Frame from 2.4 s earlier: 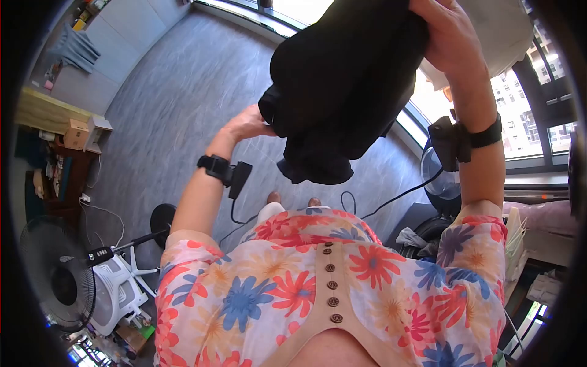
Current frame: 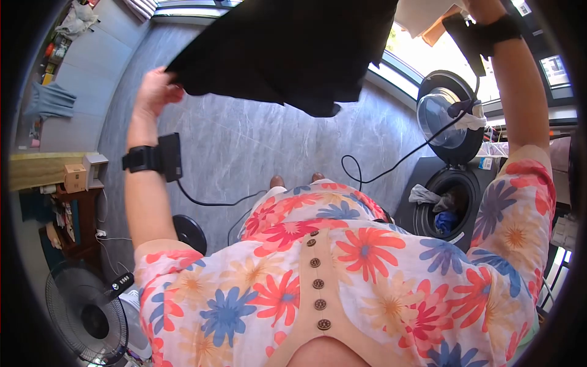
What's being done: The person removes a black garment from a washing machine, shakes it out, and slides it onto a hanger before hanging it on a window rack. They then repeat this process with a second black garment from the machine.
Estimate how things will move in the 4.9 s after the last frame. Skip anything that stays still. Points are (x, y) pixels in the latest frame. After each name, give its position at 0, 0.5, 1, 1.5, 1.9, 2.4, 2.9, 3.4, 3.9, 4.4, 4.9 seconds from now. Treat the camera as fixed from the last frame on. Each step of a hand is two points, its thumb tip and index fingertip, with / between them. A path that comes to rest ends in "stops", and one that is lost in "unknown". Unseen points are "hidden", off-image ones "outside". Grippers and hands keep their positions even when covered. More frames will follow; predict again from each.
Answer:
black short-sleeved garment: hidden hidden (261, 38) (268, 50) (258, 48) (302, 48) (414, 86) (475, 120) (479, 104) (513, 86) (461, 48)
blue-gray clothes hanger: hidden hidden hidden hidden hidden (528, 232) (528, 232) (531, 231) (531, 236) (554, 181) (527, 87)

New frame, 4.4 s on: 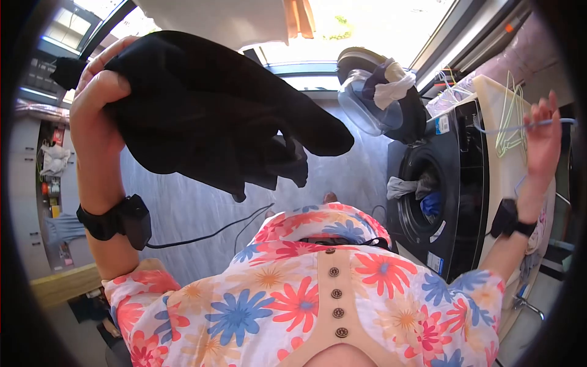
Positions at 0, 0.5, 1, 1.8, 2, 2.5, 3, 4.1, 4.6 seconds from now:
black short-sleeved garment: (211, 110) (131, 175) (91, 233) (85, 221) (83, 224) (76, 240) (70, 228) (58, 209) (58, 202)
blue-gray clothes hanger: (525, 127) (159, 140) (103, 187) (79, 199) (76, 205) (66, 224) (63, 212) (51, 197) (47, 188)
left hand: (112, 90)/(142, 40) (82, 170)/(93, 138) (66, 244)/(73, 227) (81, 259)/(78, 245) (85, 260)/(82, 247) (82, 267)/(79, 256) (75, 251)/(72, 242) (59, 221)/(58, 217) (56, 211)/(56, 211)
right hand: (554, 110)/(546, 92) outside (128, 128)/(132, 145) (78, 165)/(86, 161) (70, 174)/(76, 166) (56, 203)/(57, 193) (52, 194)/(53, 187) (48, 192)/(49, 187) (46, 189)/(49, 182)

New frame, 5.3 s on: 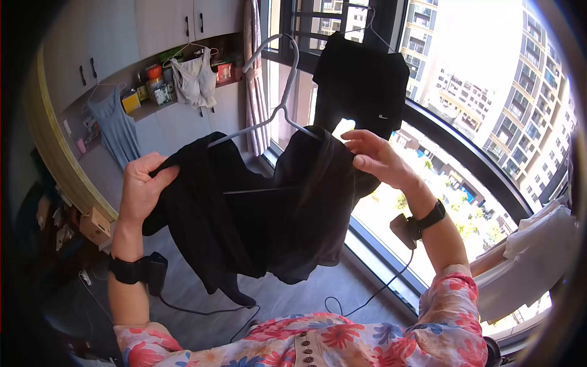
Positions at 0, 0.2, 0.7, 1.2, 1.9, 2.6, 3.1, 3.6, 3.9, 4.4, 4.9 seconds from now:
black short-sleeved garment: (261, 216) (282, 195) (321, 119) (354, 88) (351, 77) (348, 121) (350, 126) (347, 137) (348, 141) (350, 130) (351, 131)
blue-gray clothes hanger: (277, 133) (295, 114) (333, 55) (367, 35) (364, 34) hidden hidden hidden hidden hidden hidden
left hand: (178, 168)/(178, 164) (196, 146)/(197, 145) (268, 75)/(270, 74) (310, 65)/(315, 68) (317, 58)/(320, 60) (309, 112)/(307, 114) (340, 160)/(343, 160) (331, 155)/(336, 155) (332, 154)/(334, 153) (339, 144)/(341, 143) (333, 137)/(334, 135)
right hand: (352, 159)/(343, 143) (367, 158)/(371, 148) (390, 81)/(399, 89) (406, 51)/(413, 60) (395, 48)/(404, 54) (387, 131)/(390, 126) (366, 142)/(366, 143) (363, 162)/(364, 161) (372, 164)/(372, 165) (379, 152)/(382, 152) (387, 154)/(388, 154)

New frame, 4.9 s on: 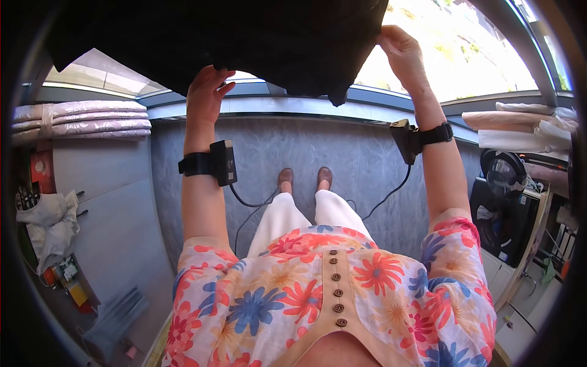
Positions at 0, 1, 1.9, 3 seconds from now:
black short-sleeved garment: (257, 37) (237, 42) (254, 27) hidden
left hand: (223, 71)/(220, 67) (207, 72)/(206, 67) (318, 120)/(319, 103) (485, 185)/(481, 182)
right hand: (374, 37)/(371, 31) (331, 58)/(330, 52) (397, 183)/(395, 176) (467, 278)/(465, 275)

